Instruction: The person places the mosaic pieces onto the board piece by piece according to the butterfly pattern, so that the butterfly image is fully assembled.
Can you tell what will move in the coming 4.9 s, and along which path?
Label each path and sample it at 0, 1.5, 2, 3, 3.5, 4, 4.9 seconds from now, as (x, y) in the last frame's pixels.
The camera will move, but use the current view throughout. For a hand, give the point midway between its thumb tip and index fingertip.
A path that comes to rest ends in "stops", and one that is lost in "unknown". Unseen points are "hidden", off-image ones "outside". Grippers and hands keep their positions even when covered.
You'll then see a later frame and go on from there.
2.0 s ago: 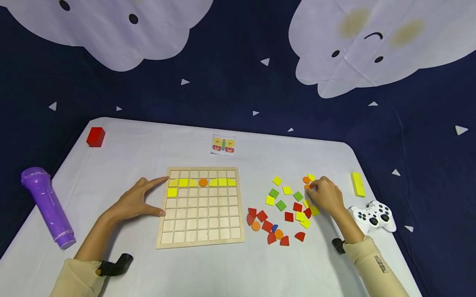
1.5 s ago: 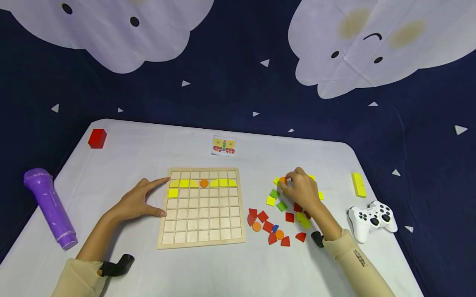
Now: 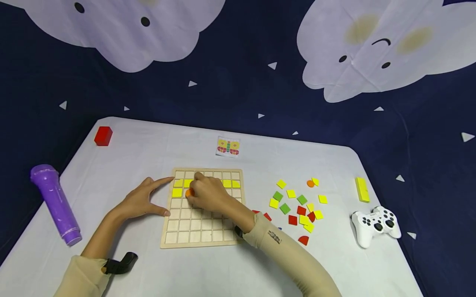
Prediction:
yellow square mosaic piece: (281, 184) (281, 184) (281, 184) (254, 181) (216, 189) (197, 193) (198, 192)
right hand: (192, 196) (226, 189) (274, 183) (257, 184) (219, 191) (201, 195) (209, 189)

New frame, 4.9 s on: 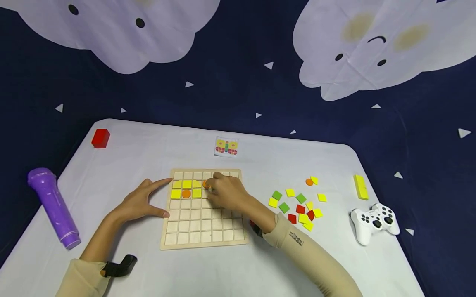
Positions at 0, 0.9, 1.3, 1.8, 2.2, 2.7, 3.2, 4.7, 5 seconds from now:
green square mosaic piece: (277, 195) (277, 195) (277, 195) (253, 191) (221, 193) (207, 193) stops
yellow square mosaic piece: (273, 202) (273, 202) (273, 202) (273, 202) (273, 202) (273, 202) (273, 202) (272, 202) (259, 196)
right hand: (208, 190) (275, 194) (279, 197) (255, 193) (223, 194) (209, 195) (207, 194) (274, 205) (260, 199)

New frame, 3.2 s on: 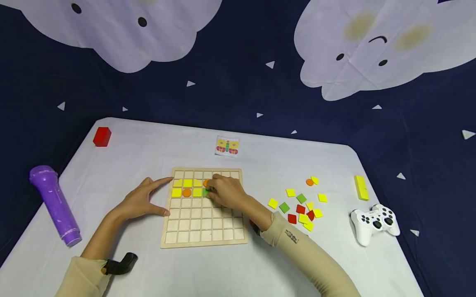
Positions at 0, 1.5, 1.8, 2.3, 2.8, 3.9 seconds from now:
yellow square mosaic piece: (273, 203) (272, 201) (259, 196) (225, 191) (217, 192) (217, 192)
right hand: (207, 193) (274, 204) (260, 199) (228, 192) (218, 192) (270, 182)

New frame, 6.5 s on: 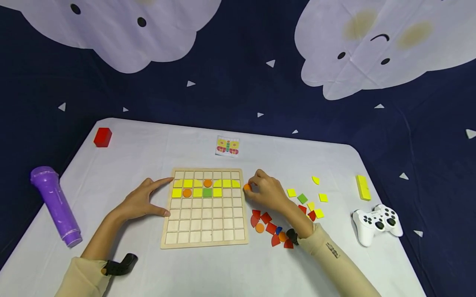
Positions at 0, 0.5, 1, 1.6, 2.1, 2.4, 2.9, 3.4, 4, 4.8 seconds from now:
orange round mosaic piece: (247, 188) (228, 192) stops
yellow square mosaic piece: (324, 197) (324, 197) (324, 197) (324, 197) (324, 197) (324, 197) (322, 197) (291, 189) (249, 190) (236, 193)
right hand: (248, 189) (229, 193) (227, 194) (279, 188) (325, 195) (327, 198) (323, 200) (293, 191) (251, 192) (238, 194)

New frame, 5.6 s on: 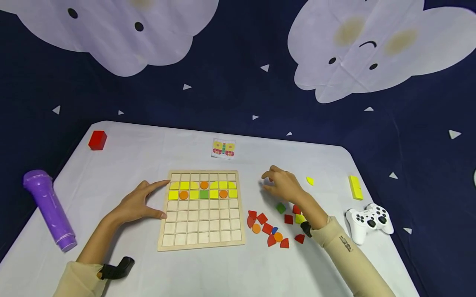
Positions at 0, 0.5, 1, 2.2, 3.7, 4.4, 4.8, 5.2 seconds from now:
yellow quarter-circle mosaic piece: (310, 181) (310, 181) (311, 181) (256, 188) (171, 203) stops
right hand: (264, 183) (308, 179) (314, 183) (259, 192) (178, 205) (177, 204) (222, 198) (265, 196)

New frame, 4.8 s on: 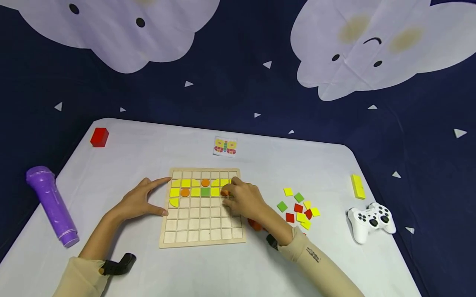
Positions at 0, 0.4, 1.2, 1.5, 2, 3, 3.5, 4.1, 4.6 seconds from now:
yellow square mosaic piece: (288, 191) (288, 191) (288, 191) (289, 193) (280, 192) (234, 195) (213, 200) (191, 202) (183, 201)
right hand: (223, 197) (266, 195) (291, 194) (292, 195) (283, 194) (237, 196) (218, 203) (197, 205) (187, 203)

